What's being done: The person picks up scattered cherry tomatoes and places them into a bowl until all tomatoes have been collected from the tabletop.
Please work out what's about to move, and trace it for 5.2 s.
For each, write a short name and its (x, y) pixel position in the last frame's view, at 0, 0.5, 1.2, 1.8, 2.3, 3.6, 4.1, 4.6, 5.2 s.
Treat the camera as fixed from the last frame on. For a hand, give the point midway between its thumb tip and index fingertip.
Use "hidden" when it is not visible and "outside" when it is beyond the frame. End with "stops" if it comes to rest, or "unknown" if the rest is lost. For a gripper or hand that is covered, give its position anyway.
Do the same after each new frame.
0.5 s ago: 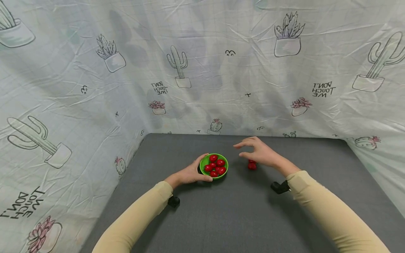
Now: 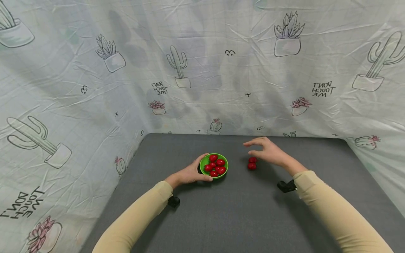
red cherry tomato: (252, 160) (252, 160) (252, 160) (252, 160) (252, 159) (250, 148) (239, 149) (228, 152) (219, 157)
right hand: (245, 150) (252, 151) (254, 159) (252, 161) (252, 160) (249, 149) (238, 150) (226, 153) (217, 159)

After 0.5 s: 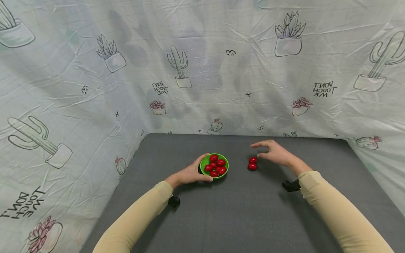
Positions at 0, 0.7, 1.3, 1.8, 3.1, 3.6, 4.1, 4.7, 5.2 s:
red cherry tomato: (253, 160) (253, 160) (253, 160) (253, 160) (250, 148) (240, 149) (228, 153) (219, 157) (216, 162)
right hand: (253, 152) (254, 159) (253, 161) (252, 160) (249, 149) (239, 150) (227, 154) (218, 159) (214, 163)

